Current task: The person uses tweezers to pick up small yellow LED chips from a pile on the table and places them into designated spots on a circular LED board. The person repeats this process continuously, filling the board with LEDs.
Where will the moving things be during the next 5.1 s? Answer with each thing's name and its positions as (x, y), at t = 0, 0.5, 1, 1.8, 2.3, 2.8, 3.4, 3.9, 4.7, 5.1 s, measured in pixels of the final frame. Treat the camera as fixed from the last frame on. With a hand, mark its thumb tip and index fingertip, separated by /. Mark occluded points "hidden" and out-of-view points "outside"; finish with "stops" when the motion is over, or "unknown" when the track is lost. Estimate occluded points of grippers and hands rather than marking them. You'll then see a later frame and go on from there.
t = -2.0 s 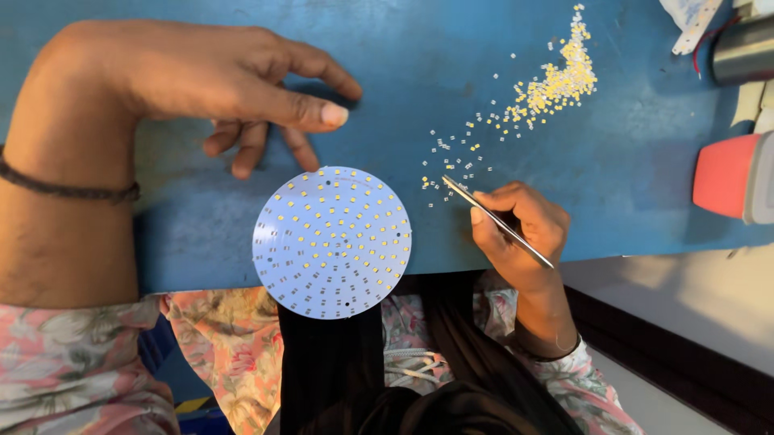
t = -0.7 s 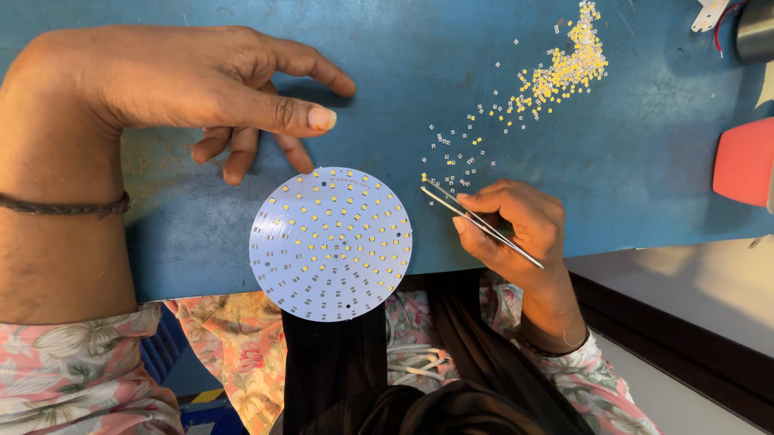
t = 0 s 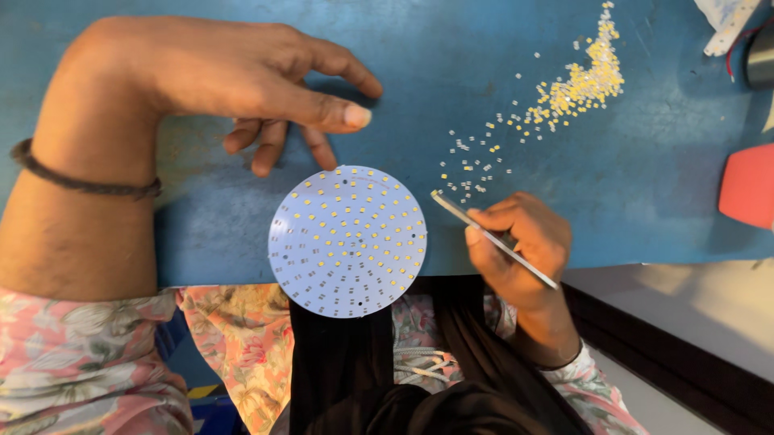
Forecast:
metal tweezers: (496, 240) (365, 254) (349, 258) (571, 207) (556, 211) (554, 208) (384, 256) (377, 253) (561, 201) (555, 201)
left hand: (357, 125)/(365, 91) (354, 126)/(363, 109) (368, 125)/(368, 115) (388, 126)/(384, 89) (387, 133)/(379, 97) (384, 132)/(377, 94) (368, 113)/(368, 94) (365, 111)/(361, 81) (393, 126)/(386, 90) (387, 127)/(381, 92)
right hand: (465, 219)/(479, 214) (321, 245)/(343, 227) (316, 246)/(332, 238) (549, 184)/(554, 182) (536, 188)/(546, 185) (533, 190)/(543, 184) (349, 257)/(362, 235) (348, 260)/(359, 234) (536, 187)/(550, 178) (532, 189)/(543, 181)

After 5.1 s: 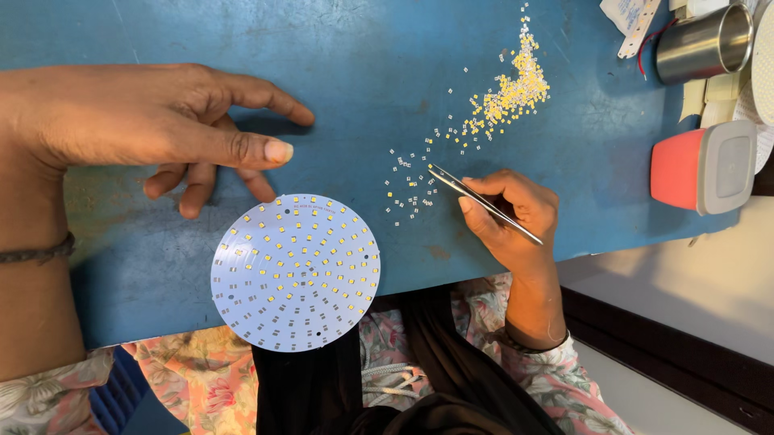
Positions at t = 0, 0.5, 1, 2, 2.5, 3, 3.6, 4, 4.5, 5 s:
metal tweezers: (486, 205) (329, 273) (300, 289) (492, 218) (481, 217) (328, 278) (298, 283) (527, 167) (495, 186) (491, 183)
left hand: (300, 159)/(300, 120) (283, 143)/(297, 119) (281, 147)/(287, 111) (320, 152)/(304, 112) (317, 155)/(300, 112) (291, 154)/(306, 129) (293, 146)/(299, 114) (316, 145)/(307, 107) (327, 162)/(311, 121) (324, 160)/(310, 116)
right hand: (463, 197)/(472, 188) (292, 270)/(303, 251) (264, 294)/(277, 272) (467, 209)/(475, 201) (455, 211)/(464, 195) (292, 277)/(305, 260) (261, 294)/(274, 263) (503, 146)/(505, 142) (473, 172)/(480, 167) (468, 174)/(476, 164)

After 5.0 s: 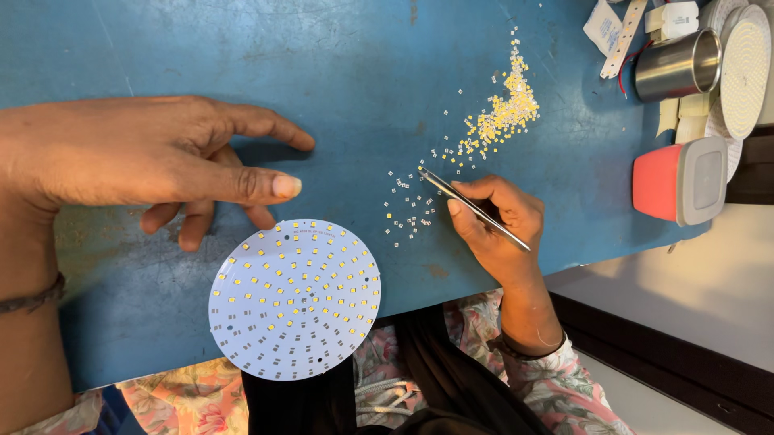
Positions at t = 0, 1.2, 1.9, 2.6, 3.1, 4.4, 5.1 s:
metal tweezers: (475, 209) (320, 298) (490, 200) (501, 201) (495, 199) (342, 297) (363, 281)
left hand: (307, 194)/(292, 145) (286, 176)/(289, 121) (320, 163)/(314, 127) (327, 172)/(305, 129) (315, 185)/(298, 134) (304, 169)/(291, 121) (302, 171)/(297, 124)
right hand: (453, 201)/(460, 190) (290, 314)/(296, 286) (470, 188)/(474, 182) (480, 183)/(485, 179) (476, 189)/(481, 179) (319, 309)/(306, 285) (333, 292)/(330, 268)

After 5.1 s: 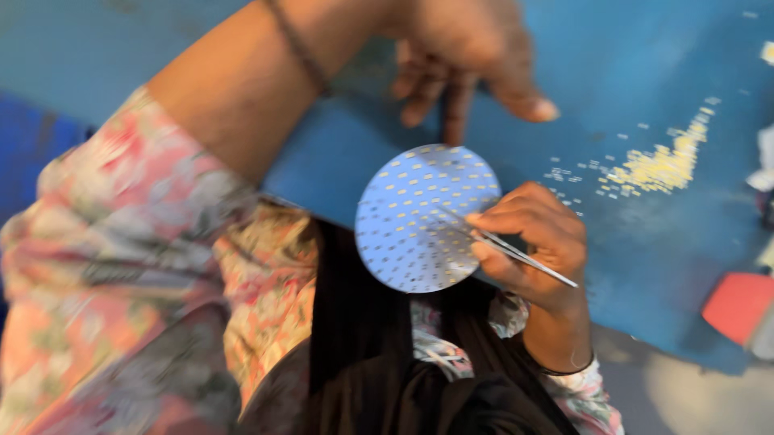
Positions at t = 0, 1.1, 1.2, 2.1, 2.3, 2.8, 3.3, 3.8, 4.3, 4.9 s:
metal tweezers: (508, 248) (631, 246) (624, 249) (449, 230) (449, 229) (471, 226) (657, 253) (656, 256) (653, 246) (478, 208)
left hand: (543, 125)/(510, 92) (532, 137)/(509, 95) (542, 137)/(513, 94) (546, 119)/(511, 75) (550, 119)/(514, 80) (548, 104)/(516, 76) (547, 139)/(523, 96) (530, 150)/(511, 104) (571, 133)/(528, 84) (564, 89)/(519, 69)
right hand: (474, 244)/(482, 222) (616, 227)/(623, 221) (612, 225)/(615, 218) (419, 228)/(431, 202) (418, 229)/(429, 204) (441, 219)/(455, 198) (642, 237)/(646, 235) (642, 234)/(646, 231) (631, 220)/(637, 214) (447, 214)/(447, 187)

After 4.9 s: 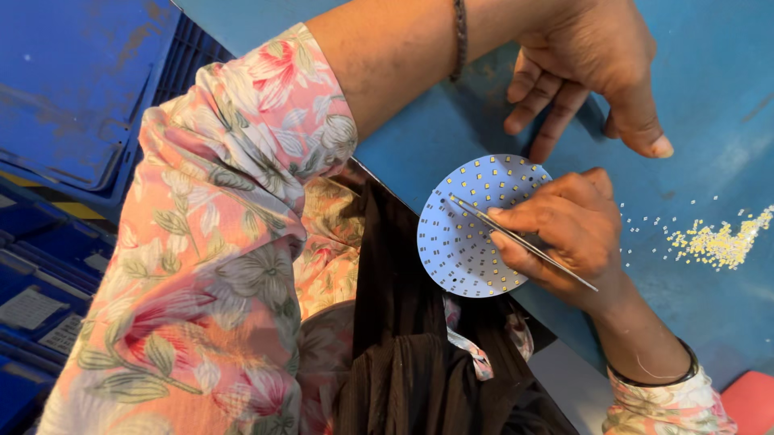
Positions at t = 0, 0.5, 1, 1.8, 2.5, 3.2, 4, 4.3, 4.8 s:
metal tweezers: (524, 243) (508, 257) (504, 252) (673, 302) (670, 289) (643, 247) (692, 246) (769, 264) (737, 324)
round white LED board: (487, 226) (487, 226) (487, 226) (487, 226) (558, 180) (637, 98) (692, 181) (655, 230) (655, 230)
pile of yellow LED chips: (721, 245) (721, 245) (721, 245) (721, 245) (721, 245) (721, 245) (721, 245) (721, 245) (752, 258)
left hand: (643, 157)/(589, 128) (634, 157)/(588, 124) (637, 163)/(591, 127) (697, 112)/(681, 30) (447, 165)/(438, 151) outside outside/(611, 11) outside/(748, 7) outside/(692, 91)
right hand: (491, 240)/(499, 215) (475, 244)/(495, 232) (471, 241)/(489, 226) (676, 284)/(665, 279) (673, 274)/(666, 264) (600, 256)/(651, 217) (657, 245)/(683, 223) (770, 247)/(768, 225) (757, 307)/(746, 276)

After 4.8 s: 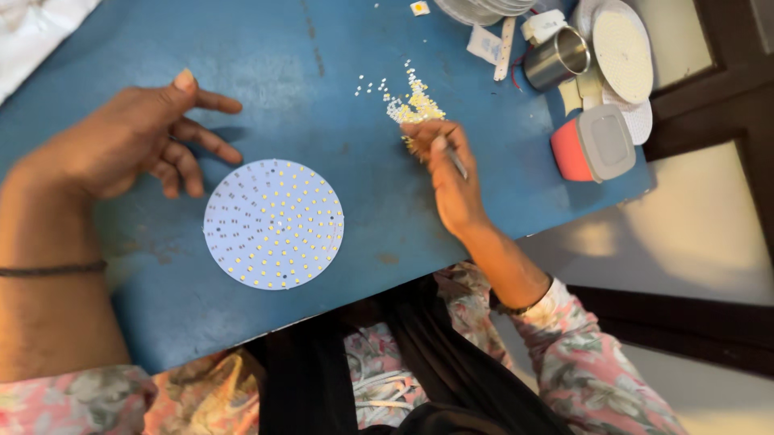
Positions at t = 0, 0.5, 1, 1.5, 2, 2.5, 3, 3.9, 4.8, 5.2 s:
metal tweezers: (453, 156) (478, 136) (417, 261) (418, 278) (437, 255) (432, 244) (438, 250) (336, 293) (333, 299) (417, 237)
pile of yellow LED chips: (418, 112) (419, 125) (408, 127) stops
left hand: (196, 72)/(237, 112) (212, 93)/(246, 120) (218, 130)/(247, 136) (232, 140)/(255, 147) (235, 152)/(254, 146) (239, 160)/(255, 149) (234, 156)/(239, 169) (261, 169)/(285, 173) (269, 183)/(288, 173) (277, 184)/(293, 182)
right hand: (441, 140)/(423, 128) (468, 117)/(453, 100) (432, 251)/(395, 246) (395, 273)/(397, 262) (412, 245)/(419, 239) (411, 234)/(417, 225) (413, 240)/(419, 232) (307, 302)/(315, 282) (312, 304)/(315, 286) (392, 228)/(399, 221)

